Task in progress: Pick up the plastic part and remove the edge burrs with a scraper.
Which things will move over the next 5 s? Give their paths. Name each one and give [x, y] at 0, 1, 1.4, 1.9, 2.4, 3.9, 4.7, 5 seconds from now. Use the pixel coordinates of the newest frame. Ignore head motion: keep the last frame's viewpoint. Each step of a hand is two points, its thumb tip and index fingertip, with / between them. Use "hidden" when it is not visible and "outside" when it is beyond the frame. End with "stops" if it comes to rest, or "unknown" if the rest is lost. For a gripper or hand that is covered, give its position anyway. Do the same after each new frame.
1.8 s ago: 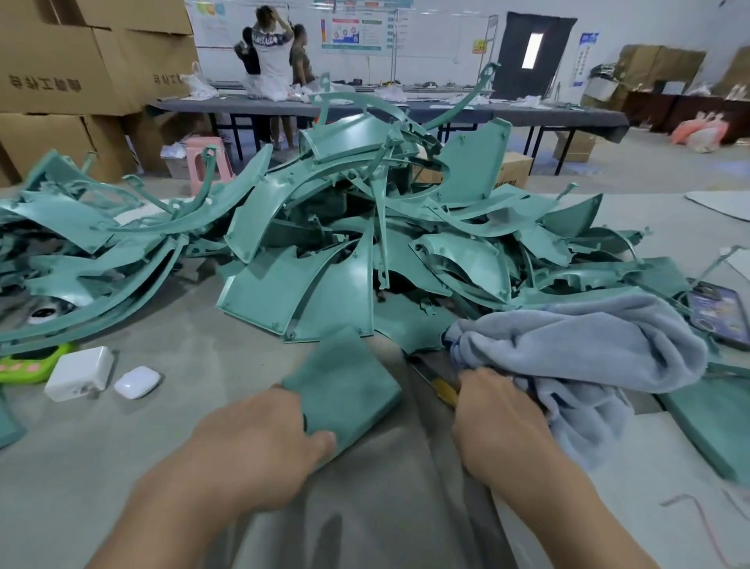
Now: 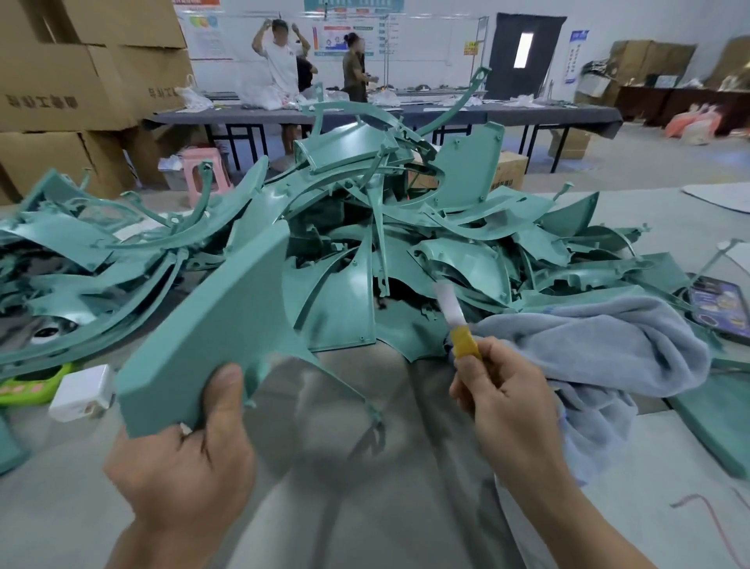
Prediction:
green plastic part: [223, 334] [329, 374] [308, 371] [323, 394] [312, 378] [323, 386] [318, 377] [317, 380]
yellow-handled scraper: [459, 332] [443, 344] [441, 346] [413, 383] [398, 380] [402, 387] [399, 386] [401, 368]
left hand: [218, 359]/[206, 352] [285, 413]/[308, 353] [277, 419]/[319, 350] [317, 460]/[324, 391] [295, 408]/[309, 364] [299, 391]/[323, 362] [297, 387]/[315, 357] [298, 389]/[318, 363]
right hand: [463, 352]/[458, 373] [451, 367]/[454, 396] [447, 369]/[451, 397] [427, 401]/[422, 417] [408, 397]/[405, 412] [405, 399]/[398, 406] [402, 399]/[392, 408] [404, 389]/[395, 404]

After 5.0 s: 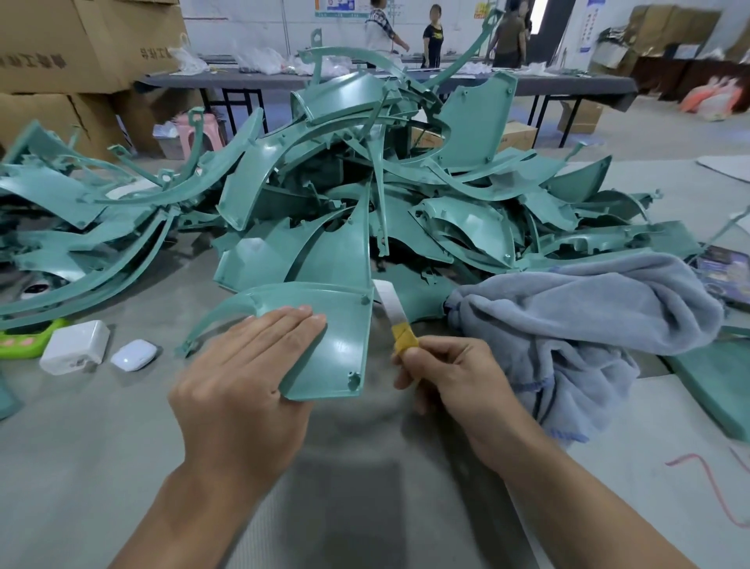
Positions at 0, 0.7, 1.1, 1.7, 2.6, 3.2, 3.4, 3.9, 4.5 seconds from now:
green plastic part: [312, 336] [318, 347] [324, 346] [330, 351] [353, 353] [340, 335] [331, 331] [326, 335] [348, 345]
yellow-handled scraper: [400, 328] [419, 322] [429, 318] [462, 306] [430, 304] [428, 315] [428, 326] [406, 324] [413, 321]
left hand: [292, 344]/[313, 318] [288, 350]/[318, 324] [305, 357]/[327, 327] [321, 393]/[336, 347] [356, 346]/[337, 324] [304, 348]/[316, 324] [294, 347]/[303, 325] [303, 339]/[303, 327] [325, 342]/[327, 317]
right hand: [402, 349]/[393, 364] [427, 341]/[417, 359] [419, 342]/[421, 359] [455, 324]/[448, 329] [431, 322]/[414, 335] [449, 324]/[440, 358] [447, 335]/[452, 371] [424, 333]/[421, 367] [424, 334]/[405, 338]

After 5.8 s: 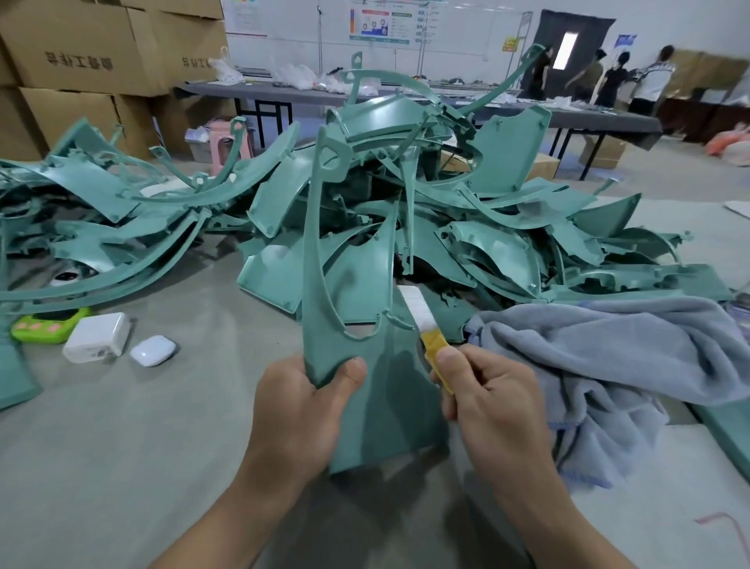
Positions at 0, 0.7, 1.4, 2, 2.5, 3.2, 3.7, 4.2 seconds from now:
green plastic part: [375, 381] [372, 379] [364, 385] [370, 393] [372, 393] [378, 389] [423, 365] [257, 356]
yellow-handled scraper: [430, 336] [424, 341] [396, 343] [415, 348] [432, 337] [432, 335] [481, 319] [447, 334]
left hand: [357, 359]/[343, 385] [353, 358]/[337, 374] [354, 357]/[341, 359] [364, 362]/[360, 363] [362, 364]/[352, 369] [317, 346]/[333, 326] [388, 440]/[429, 363] [227, 382]/[231, 351]
right hand: [444, 344]/[440, 388] [435, 355]/[440, 395] [410, 354]/[423, 393] [427, 359]/[449, 403] [439, 347]/[445, 385] [437, 355]/[419, 371] [480, 339]/[456, 358] [462, 344]/[452, 386]

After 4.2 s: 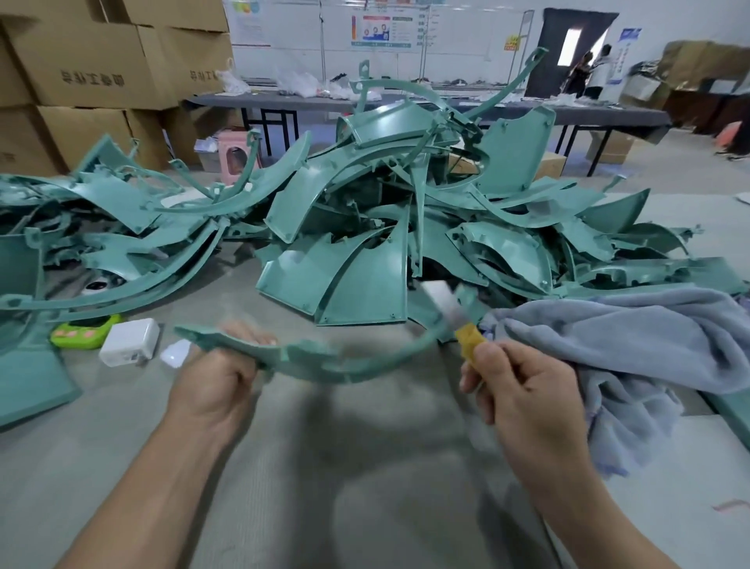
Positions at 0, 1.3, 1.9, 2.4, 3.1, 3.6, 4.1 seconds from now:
green plastic part: [281, 355] [295, 375] [299, 371] [293, 368] [300, 359] [332, 342] [297, 307]
yellow-handled scraper: [463, 330] [414, 376] [454, 354] [400, 380] [472, 337] [475, 318] [372, 390]
left hand: [254, 380]/[257, 351] [295, 361]/[296, 361] [286, 366]/[298, 360] [283, 376]/[295, 358] [269, 381]/[267, 356] [300, 335]/[321, 334] [267, 314]/[286, 311]
right hand: [477, 339]/[468, 379] [425, 374]/[443, 407] [461, 353]/[480, 391] [407, 382]/[434, 418] [483, 345]/[492, 384] [478, 336]/[461, 345] [392, 400]/[396, 422]

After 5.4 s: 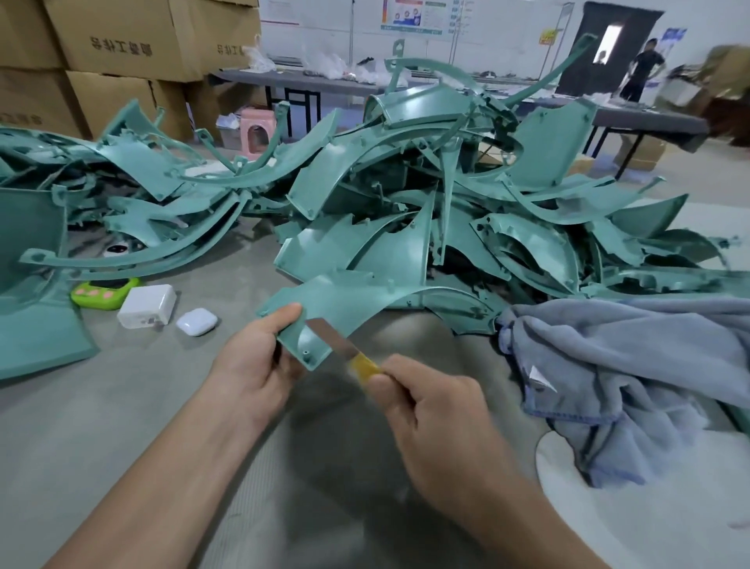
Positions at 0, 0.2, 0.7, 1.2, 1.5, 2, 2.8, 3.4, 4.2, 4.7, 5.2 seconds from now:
green plastic part: [330, 307] [336, 314] [329, 309] [311, 299] [302, 298] [321, 303] [353, 319] [348, 375] [328, 307] [327, 306] [321, 302]
yellow-handled scraper: [356, 360] [460, 311] [490, 309] [506, 323] [462, 302] [480, 305] [415, 326] [409, 356] [406, 334] [424, 319] [373, 358]
left hand: [306, 307]/[317, 303] [307, 313]/[315, 306] [304, 309]/[313, 305] [285, 298]/[298, 292] [275, 296]/[285, 291] [293, 302]/[304, 295] [324, 326]/[338, 307] [318, 408]/[351, 360] [307, 315]/[319, 296] [305, 316]/[325, 298] [299, 312]/[320, 296]
right hand: [373, 376]/[394, 405] [466, 322]/[466, 355] [502, 322]/[496, 352] [511, 329]/[498, 365] [468, 321]/[449, 352] [485, 317]/[474, 352] [413, 340]/[391, 358] [413, 368]/[393, 383] [419, 339]/[429, 373] [433, 329]/[441, 365] [388, 364]/[395, 395]

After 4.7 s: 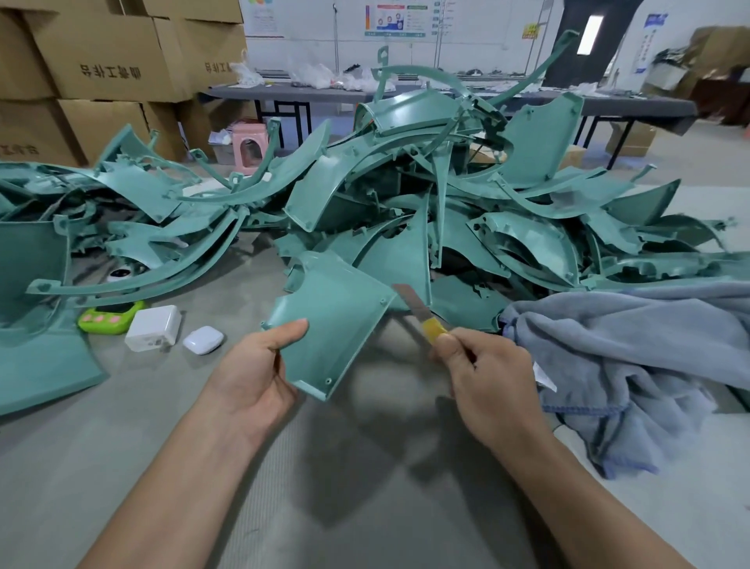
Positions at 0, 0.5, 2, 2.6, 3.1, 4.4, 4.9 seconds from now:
green plastic part: [332, 317] [325, 313] [322, 314] [356, 361] [419, 290] [365, 309] [343, 304]
yellow-handled scraper: [428, 323] [380, 365] [379, 354] [429, 389] stops
grey-blue cloth: [630, 354] [630, 354] [630, 354] [630, 354] [630, 354] [630, 354] [651, 352]
left hand: [310, 328]/[329, 308] [305, 325]/[324, 307] [304, 325]/[320, 311] [342, 359]/[350, 337] [375, 345]/[367, 320] [340, 336]/[356, 311] [310, 319]/[324, 284]
right hand: [438, 332]/[448, 367] [396, 371]/[405, 400] [392, 373]/[409, 402] [462, 330]/[469, 373] [451, 337]/[445, 345] [421, 349]/[460, 387] [594, 311]/[571, 299]

